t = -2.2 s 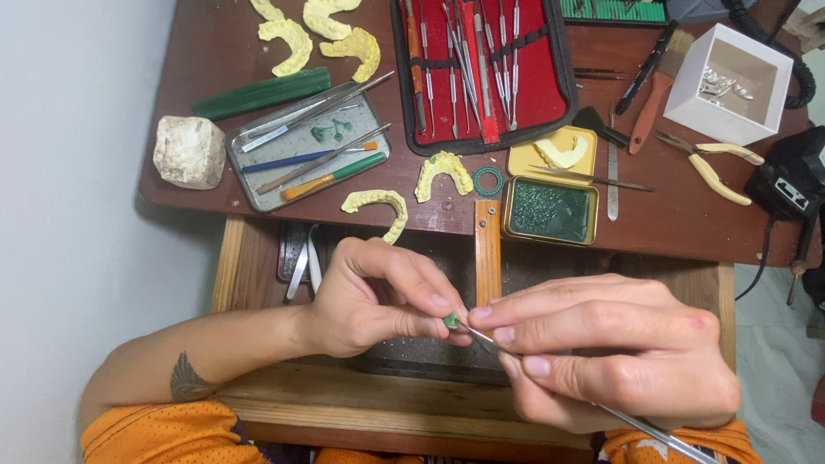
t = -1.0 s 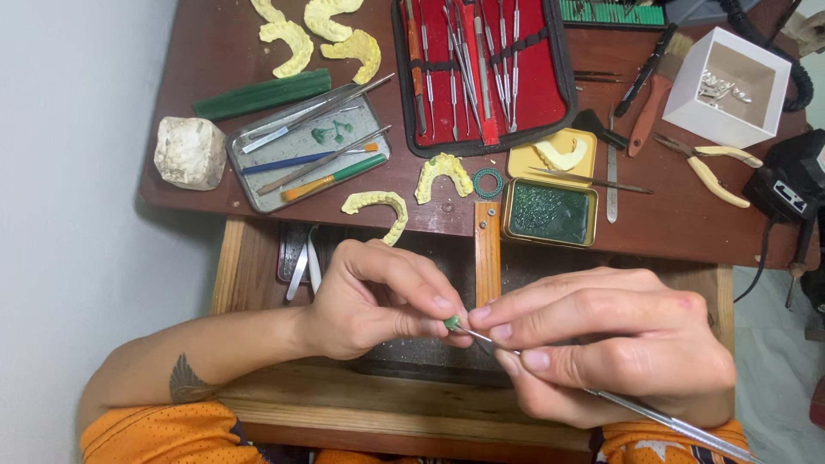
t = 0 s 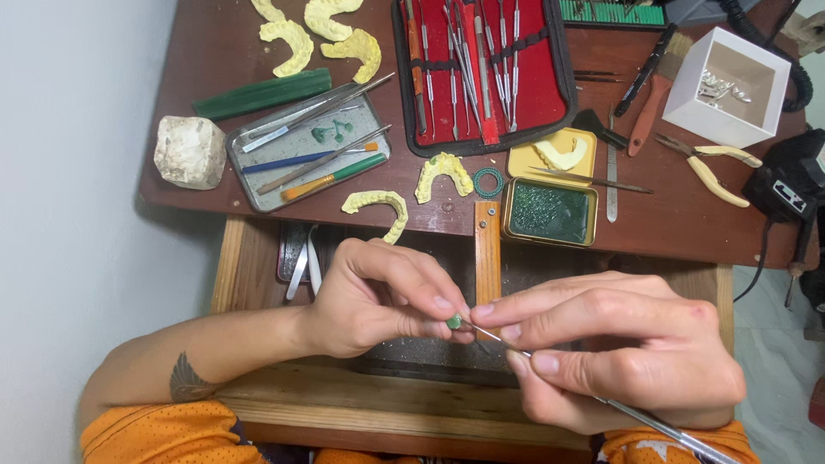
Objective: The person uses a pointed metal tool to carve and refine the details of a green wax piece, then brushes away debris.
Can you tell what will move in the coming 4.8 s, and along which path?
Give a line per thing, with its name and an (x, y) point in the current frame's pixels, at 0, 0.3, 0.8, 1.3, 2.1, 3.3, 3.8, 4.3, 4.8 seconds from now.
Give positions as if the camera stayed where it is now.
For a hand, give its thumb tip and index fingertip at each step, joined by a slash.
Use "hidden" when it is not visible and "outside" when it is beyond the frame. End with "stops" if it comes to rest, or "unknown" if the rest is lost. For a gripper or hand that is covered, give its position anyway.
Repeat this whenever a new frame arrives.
small green wax piece: (454, 322) (454, 322) (455, 323) (455, 330) (457, 335) (457, 336) (454, 341) (449, 324) (450, 323)
pointed metal carving tool: (619, 406) (618, 408) (619, 408) (618, 419) (632, 415) (636, 398) (639, 394) (611, 375) (617, 356)
left hand: (444, 342)/(445, 317) (445, 342)/(443, 320) (445, 344)/(443, 318) (445, 352)/(438, 330) (447, 352)/(441, 333) (445, 350)/(446, 331) (441, 353)/(437, 342) (448, 345)/(433, 328) (452, 346)/(431, 325)
right hand: (508, 359)/(542, 367) (505, 360)/(539, 363) (506, 360)/(538, 360) (506, 382)/(520, 362) (505, 367)/(544, 376) (512, 357)/(551, 371) (511, 347)/(561, 367) (502, 351)/(543, 353) (507, 336)/(544, 335)

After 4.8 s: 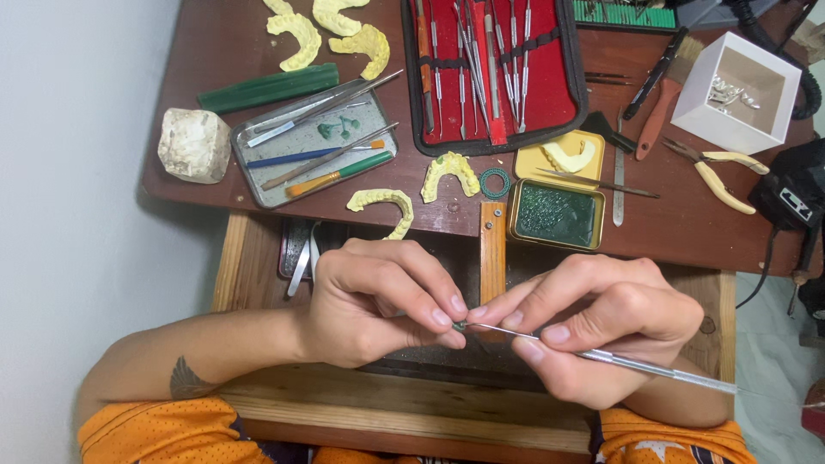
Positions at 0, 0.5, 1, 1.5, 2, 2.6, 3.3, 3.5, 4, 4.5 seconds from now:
pointed metal carving tool: (632, 363) (643, 366) (647, 373) (652, 379) (658, 383) (663, 385) (647, 408) (650, 410) (636, 413) (636, 411)
right hand: (518, 340)/(557, 341) (517, 347)/(560, 344) (518, 345)/(560, 350) (520, 349)/(562, 359) (527, 352)/(565, 364) (531, 354)/(573, 365) (515, 355)/(551, 372) (525, 362)/(559, 377) (510, 370)/(552, 377) (529, 366)/(557, 372)

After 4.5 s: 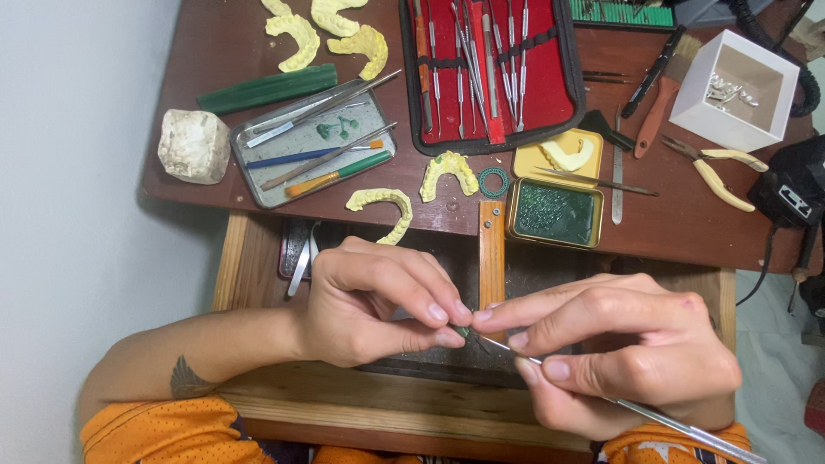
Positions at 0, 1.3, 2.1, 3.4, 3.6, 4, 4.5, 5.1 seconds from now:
small green wax piece: (462, 331) (460, 323) (450, 318) (455, 322) (453, 324) (455, 329) stops
pointed metal carving tool: (633, 407) (627, 411) (601, 410) (616, 404) (615, 405) (621, 408) stops
left hand: (455, 348)/(441, 323) (451, 329)/(439, 314) (445, 345)/(417, 317) (437, 336)/(424, 328) (436, 335)/(420, 328) (443, 343)/(425, 335) (439, 336)/(430, 335) (436, 335)/(427, 338)
right hand: (526, 363)/(554, 368) (510, 354)/(551, 372) (495, 353)/(527, 369) (498, 354)/(537, 365) (491, 356)/(530, 367) (502, 356)/(545, 376) (504, 348)/(548, 375) (505, 352)/(541, 375)

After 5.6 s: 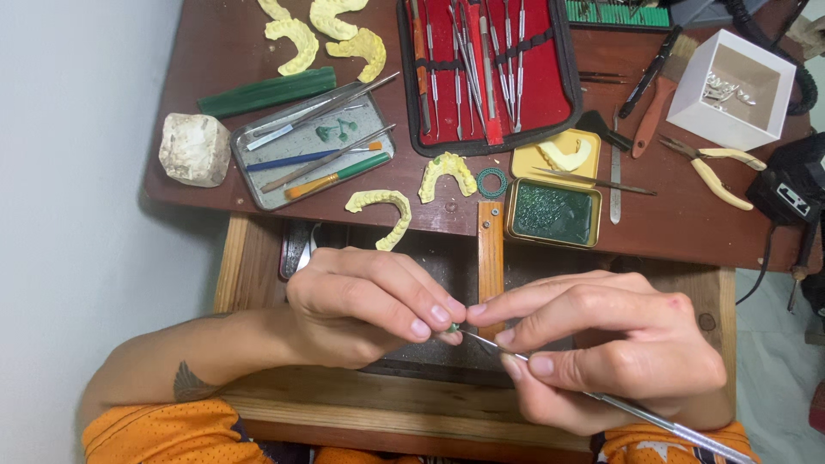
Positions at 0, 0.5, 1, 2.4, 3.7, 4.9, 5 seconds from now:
pointed metal carving tool: (620, 405) (622, 406) (618, 414) (615, 415) (614, 425) (603, 422) (609, 421)
left hand: (431, 334)/(425, 336) (435, 339)/(423, 334) (438, 341)/(427, 333) (440, 341)/(425, 336) (442, 348)/(425, 338) (443, 346)/(424, 337) (437, 341)/(428, 339)
right hand: (502, 352)/(534, 370) (507, 354)/(539, 372) (505, 361)/(532, 372) (500, 364)/(518, 356) (496, 380)/(511, 365) (490, 365)/(522, 373) (504, 370)/(530, 374)

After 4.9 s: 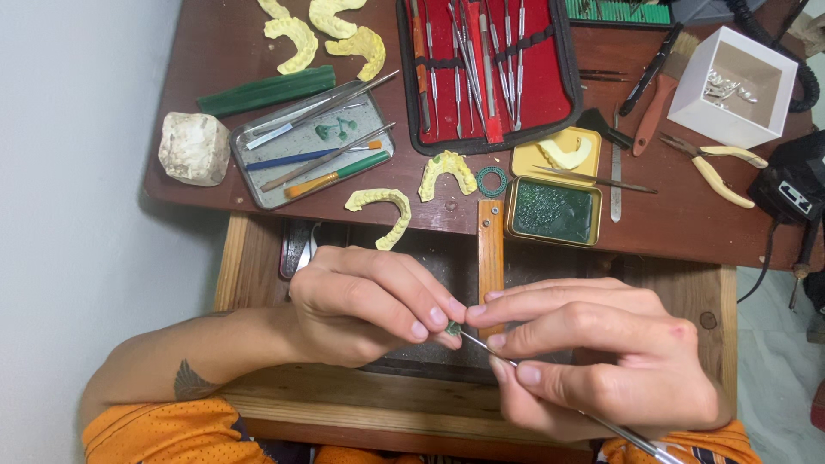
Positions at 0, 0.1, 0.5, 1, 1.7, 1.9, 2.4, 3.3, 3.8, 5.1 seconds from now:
small green wax piece: (452, 329) (455, 329) (458, 321) (461, 316) (461, 312) (462, 312) (460, 311) (456, 314) stops
pointed metal carving tool: (603, 421) (609, 420) (610, 414) (612, 403) (618, 395) (620, 396) (620, 394) (611, 401) (611, 404) (623, 396)
left hand: (442, 345)/(424, 336) (436, 340)/(427, 338) (430, 323)/(426, 335) (426, 327)/(431, 333) (422, 335)/(435, 333) (420, 333)/(437, 332) (431, 328)/(438, 328) (430, 330)/(435, 329) (435, 329)/(436, 330) (424, 335)/(435, 333)
right hand: (490, 364)/(521, 372) (503, 370)/(529, 374) (492, 362)/(528, 370) (501, 345)/(547, 367) (498, 344)/(541, 356) (506, 337)/(543, 357) (506, 333)/(545, 353) (499, 346)/(537, 361) (494, 352)/(535, 362) (501, 343)/(538, 359)

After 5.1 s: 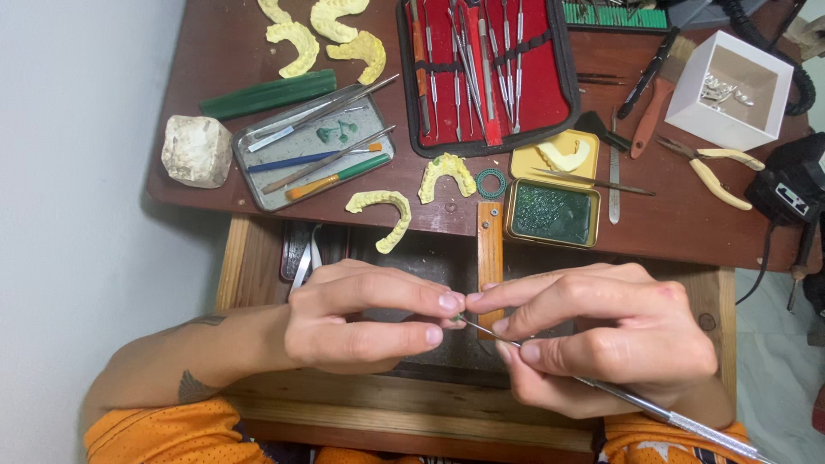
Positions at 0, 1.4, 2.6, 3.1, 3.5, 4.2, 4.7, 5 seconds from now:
small green wax piece: (458, 318) (457, 325) (456, 321) (455, 318) hidden hidden (384, 141) (381, 142)
pointed metal carving tool: (619, 393) (643, 386) (639, 391) (644, 391) (803, 182) (618, 115) (643, 149) (643, 149)
left hand: (423, 334)/(434, 332) (422, 345)/(431, 340) (428, 334)/(433, 338) (447, 328)/(435, 329) (467, 346)/(458, 345) (436, 277)/(468, 292) (388, 150)/(364, 141) (387, 150)/(363, 142)
right hand: (499, 341)/(535, 357) (507, 340)/(544, 357) (504, 344)/(536, 355) (498, 345)/(533, 353) (675, 128)/(659, 192) (610, 127)/(628, 128) (406, 230)/(453, 225) (414, 206)/(426, 206)

